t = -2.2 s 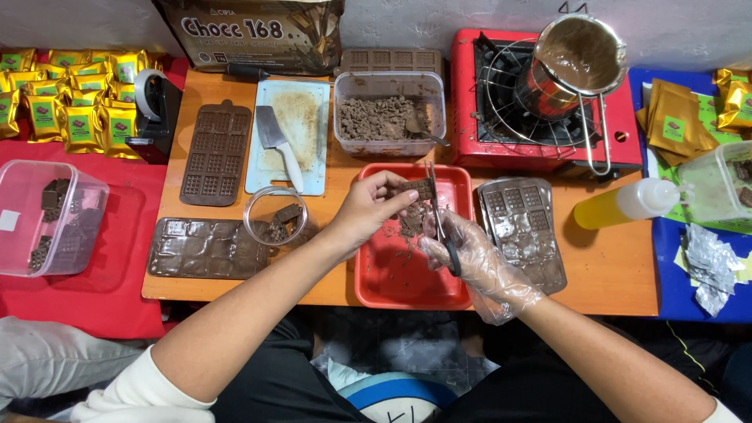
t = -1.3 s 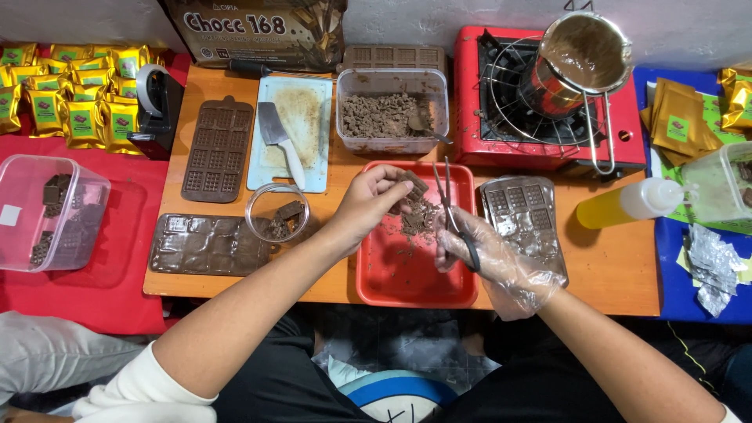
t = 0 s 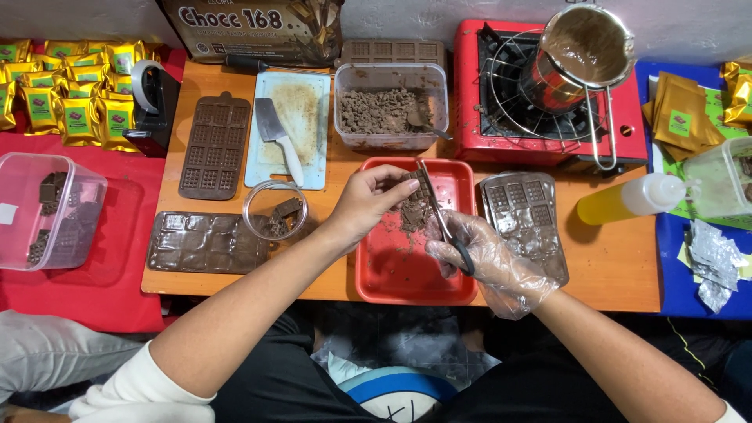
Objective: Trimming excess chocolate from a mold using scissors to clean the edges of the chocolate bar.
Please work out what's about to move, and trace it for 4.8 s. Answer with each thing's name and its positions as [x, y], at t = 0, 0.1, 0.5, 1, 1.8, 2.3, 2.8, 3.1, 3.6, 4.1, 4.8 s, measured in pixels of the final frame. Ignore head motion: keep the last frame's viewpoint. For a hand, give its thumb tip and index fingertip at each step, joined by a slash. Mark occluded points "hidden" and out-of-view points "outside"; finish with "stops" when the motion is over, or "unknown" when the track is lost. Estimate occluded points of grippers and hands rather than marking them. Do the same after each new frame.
right hand: [426, 248]/[435, 244] [425, 249]/[434, 241] [428, 238]/[436, 236] [427, 243]/[431, 237] [427, 243]/[437, 239] [437, 237]/[445, 235] [424, 245]/[428, 240] [423, 247]/[429, 240] [421, 248]/[431, 240] [427, 242]/[439, 238] [433, 238]/[434, 232]

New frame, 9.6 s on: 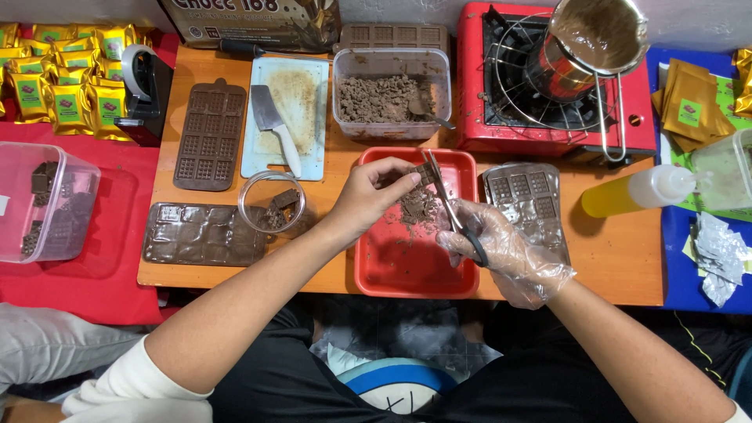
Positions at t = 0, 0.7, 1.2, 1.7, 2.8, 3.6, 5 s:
small chocolate bar: [422, 174] [402, 166] [408, 161] [415, 165] [417, 169] stops
left hand: [420, 181]/[422, 169] [413, 175]/[405, 162] [416, 171]/[409, 159] [418, 177]/[414, 168] [420, 179]/[416, 171] [415, 174]/[417, 166] [413, 177]/[412, 164]

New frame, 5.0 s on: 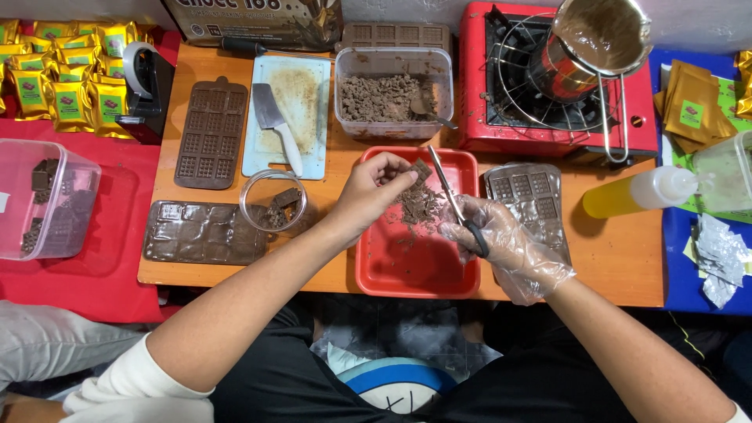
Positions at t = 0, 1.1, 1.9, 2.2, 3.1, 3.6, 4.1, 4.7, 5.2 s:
right hand: [439, 228]/[450, 225] [436, 226]/[440, 221] [428, 237]/[435, 231] [426, 238]/[431, 234] [429, 241]/[440, 233] [435, 224]/[435, 223] [430, 230]/[432, 230] [427, 231]/[433, 229] [428, 230]/[441, 228]

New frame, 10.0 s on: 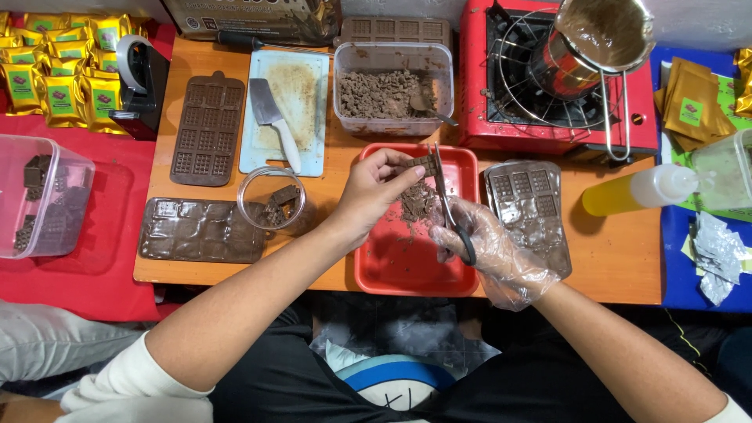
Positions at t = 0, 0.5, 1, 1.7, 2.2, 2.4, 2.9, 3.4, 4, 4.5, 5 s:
black-handled scissors: [448, 207] [447, 205] [452, 198] [435, 205] [434, 213] [432, 214] [431, 224] [421, 245] stops
small chocolate bar: [423, 166] [422, 166] [408, 160] [286, 195] hidden hidden hidden hidden hidden hidden hidden
left hand: [422, 169]/[414, 159] [423, 171]/[415, 158] [407, 163]/[407, 158] [284, 209]/[285, 202] [284, 209]/[286, 208] [282, 209]/[286, 210] [286, 207]/[287, 211] [395, 214]/[393, 213] [402, 219]/[395, 199] [400, 218]/[396, 191] [405, 215]/[397, 178]
right hand: [428, 231]/[435, 230] [427, 236]/[439, 229] [431, 225]/[444, 220] [425, 239]/[436, 230] [430, 250]/[438, 234] [428, 250]/[436, 235] [441, 262]/[442, 240] [438, 267]/[434, 241] [508, 200]/[512, 192] [546, 205]/[555, 198] [563, 194]/[542, 185]

